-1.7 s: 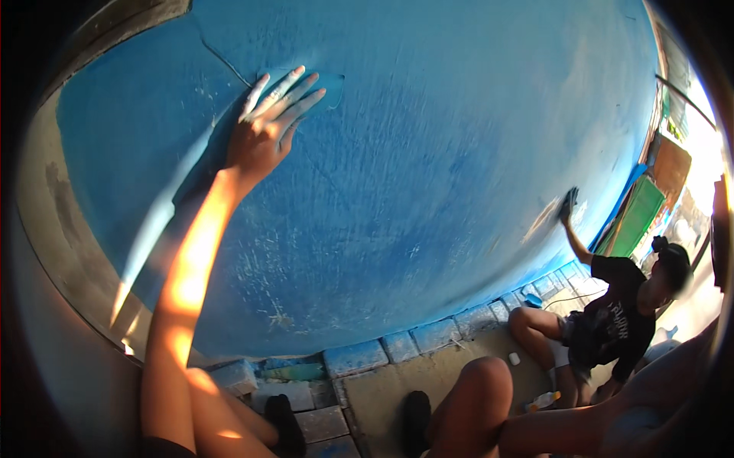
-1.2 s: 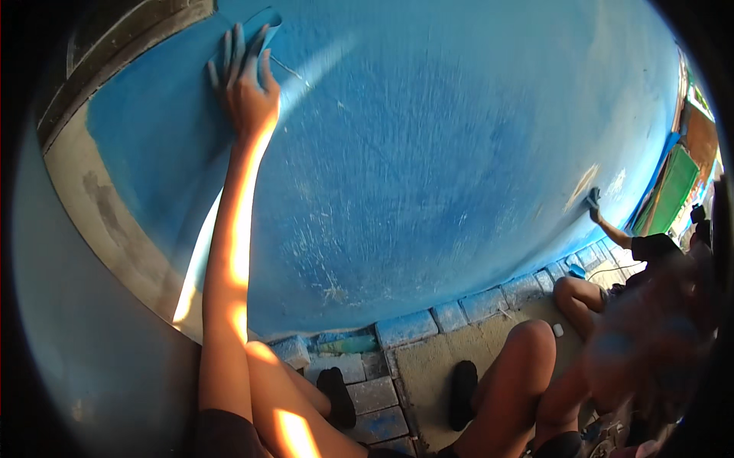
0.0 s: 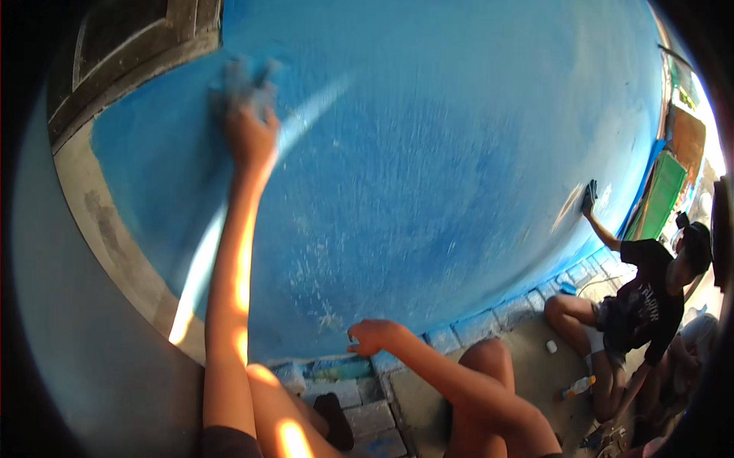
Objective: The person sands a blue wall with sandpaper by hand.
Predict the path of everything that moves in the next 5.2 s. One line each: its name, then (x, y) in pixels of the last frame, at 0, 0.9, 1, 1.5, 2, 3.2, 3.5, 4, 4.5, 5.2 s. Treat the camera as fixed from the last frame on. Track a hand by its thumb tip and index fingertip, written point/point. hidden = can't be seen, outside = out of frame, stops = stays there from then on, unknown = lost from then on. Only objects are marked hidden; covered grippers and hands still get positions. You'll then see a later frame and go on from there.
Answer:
blue folded sandpaper sheet: (255, 78) (231, 79) (351, 98) (239, 75) (393, 223) (391, 191) (319, 103) (394, 191) (385, 175) (372, 154)
left hand: (270, 89)/(281, 64) (255, 92)/(252, 70) (344, 120)/(367, 96) (259, 94)/(263, 69) (385, 231)/(398, 227) (377, 197)/(404, 190) (329, 130)/(340, 108) (370, 186)/(402, 181) unknown
right hand: (347, 352)/(355, 339) (375, 346)/(390, 339) (400, 338)/(412, 329) (349, 355)/(354, 342) (349, 359)/(358, 345) (378, 347)/(387, 339) (351, 358)/(364, 351) (362, 354)/(364, 340) (357, 352)/(362, 337) (366, 326)/(376, 319)

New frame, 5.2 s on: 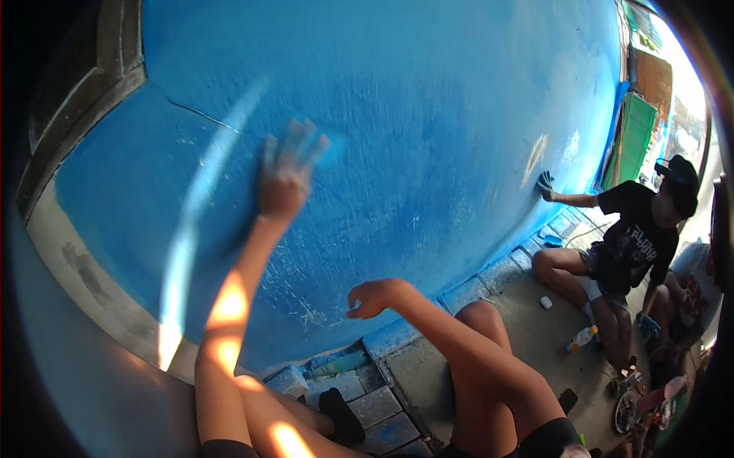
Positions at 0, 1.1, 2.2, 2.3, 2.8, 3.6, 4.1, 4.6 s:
blue folded sandpaper sheet: (314, 147) (429, 199) (252, 196) (251, 190) (317, 196) (297, 232) (340, 179) (386, 135)
left hand: (310, 167)/(328, 145) (381, 298)/(373, 278) (382, 337)/(361, 340) (384, 341)/(364, 345) (383, 341)/(369, 342) (384, 336)/(369, 340) (377, 336)/(366, 332) (377, 340)/(366, 337)
right hand: (348, 318)/(359, 309) (431, 214)/(430, 184) (269, 196)/(246, 172) (277, 186)/(248, 166) (332, 212)/(315, 178) (332, 225)/(301, 207) (353, 204)/(335, 167) (388, 168)/(380, 127)

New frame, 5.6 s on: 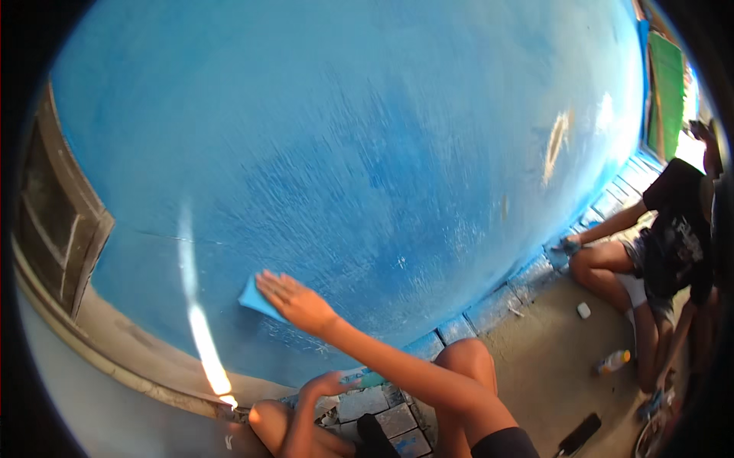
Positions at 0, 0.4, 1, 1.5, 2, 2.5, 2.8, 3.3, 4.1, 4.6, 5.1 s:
blue folded sandpaper sheet: (263, 299) (309, 322) (304, 320) (256, 284) (349, 331) (345, 349) (368, 333) (363, 329) (360, 342) (343, 357) (348, 357)
left hand: (359, 382)/(358, 372) (267, 334)/(305, 318) (300, 319)/(308, 307) (277, 271)/(260, 249) (336, 333)/(358, 323) (347, 344)/(368, 337) (346, 337)/(367, 329) (361, 327)/(383, 318) (352, 341)/(370, 335) (348, 349)/(363, 343) (348, 352)/(362, 347)
right hand: (288, 303)/(268, 287) (314, 322)/(305, 309) (343, 289)/(338, 267) (385, 317)/(378, 308) (404, 368)/(403, 360) (411, 397)/(410, 388) (410, 408)/(409, 399) (411, 402)/(410, 393) (398, 399)/(397, 390) (406, 401)/(404, 393) (396, 414)/(395, 404)

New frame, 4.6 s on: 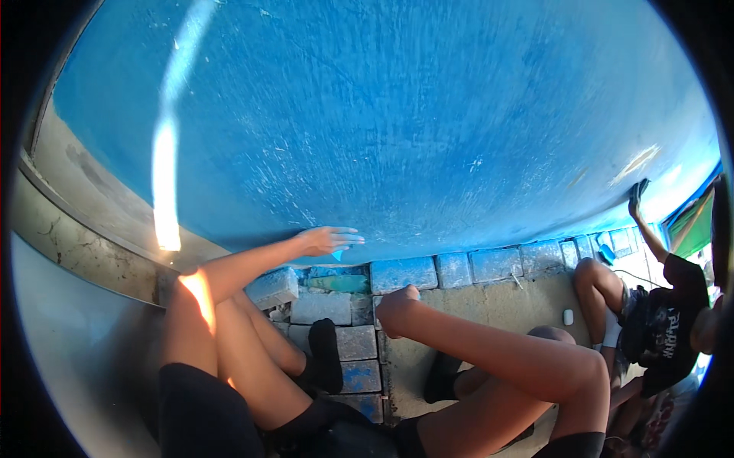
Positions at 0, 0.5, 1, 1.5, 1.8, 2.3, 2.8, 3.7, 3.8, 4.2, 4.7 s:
blue folded sandpaper sheet: (337, 246) (342, 248) (328, 250) (368, 243) (401, 233) (367, 248) (341, 256) (356, 246) (346, 245) (356, 234) (357, 237)
left hand: (347, 239)/(367, 239) (344, 242)/(364, 243) (352, 239)/(374, 240) (359, 235)/(382, 233) (363, 233)/(389, 231) (353, 252)/(366, 248) (351, 262)/(358, 258) (335, 241)/(345, 255) (339, 233)/(344, 248) (356, 231)/(354, 235) (359, 235)/(356, 237)
right hand: (397, 332)/(397, 320) (383, 344)/(382, 330) (392, 332)/(394, 321) (394, 334)/(391, 322) (376, 330)/(373, 318) (385, 329)/(383, 319) (397, 326)/(397, 313) (389, 328)/(389, 317) (390, 331)/(389, 320) (397, 339)/(406, 330) (373, 335)/(383, 324)

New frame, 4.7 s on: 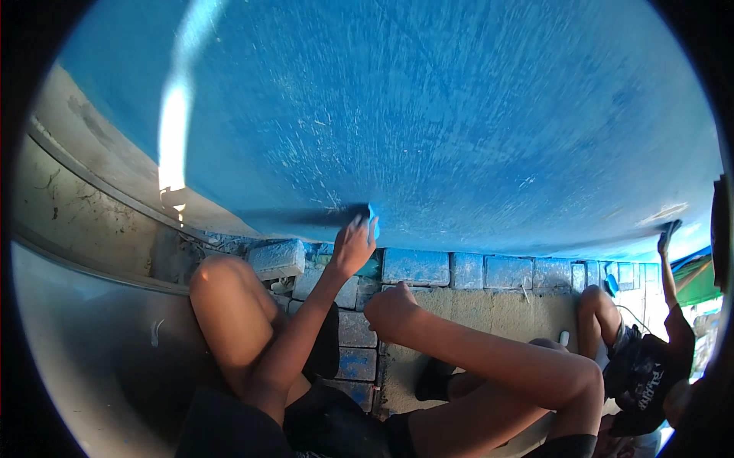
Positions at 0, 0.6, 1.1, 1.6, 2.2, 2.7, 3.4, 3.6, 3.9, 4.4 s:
blue folded sandpaper sheet: (370, 223) (365, 230) (374, 229) (384, 223) (385, 209) (385, 212) (381, 207) (372, 223) stops
left hand: (374, 222)/(369, 223) (373, 224)/(367, 230) (376, 225)/(372, 227) (381, 218)/(376, 219) (383, 207)/(379, 207) (384, 205)/(377, 211) (387, 203)/(383, 206) (386, 211)/(380, 214) (368, 209)/(363, 214) (371, 202)/(365, 207)
right hand: (377, 332)/(388, 321) (391, 328)/(390, 316) (399, 332)/(402, 324) (400, 340)/(400, 326) (390, 335)/(387, 320) (389, 334)/(385, 320) (390, 333)/(391, 320) (390, 339)/(394, 328) (368, 374)/(368, 360) (387, 379)/(391, 365)

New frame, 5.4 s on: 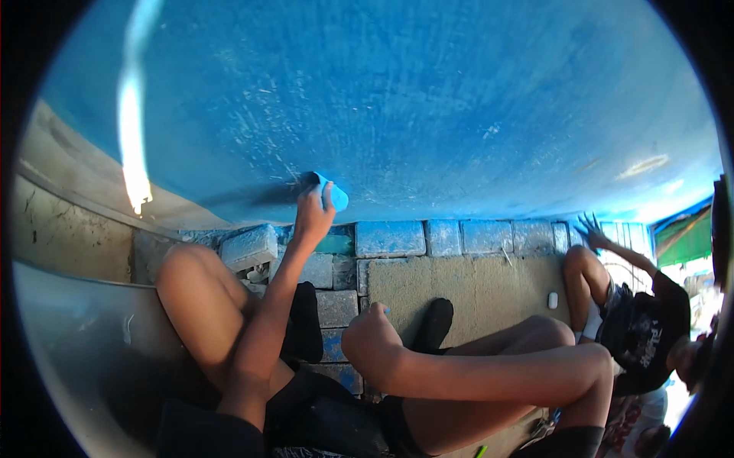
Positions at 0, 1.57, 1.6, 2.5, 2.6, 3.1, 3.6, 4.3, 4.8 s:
blue folded sandpaper sheet: (330, 192) (346, 165) (340, 158) (354, 174) (352, 163) (350, 168) (349, 167) (353, 178) (356, 164)
left hand: (328, 173)/(324, 183) (345, 164)/(341, 169) (341, 158)/(338, 163) (345, 165)/(341, 173) (346, 160)/(344, 166) (348, 167)/(345, 168) (344, 168)/(342, 167) (352, 167)/(350, 169) (348, 157)/(345, 162)
right hand: (371, 356)/(369, 339) (370, 343)/(366, 329) (368, 345)/(363, 331) (370, 347)/(371, 337) (366, 345)/(367, 335) (362, 344)/(356, 329) (364, 340)/(358, 325) (375, 344)/(372, 333) (364, 351)/(362, 339)

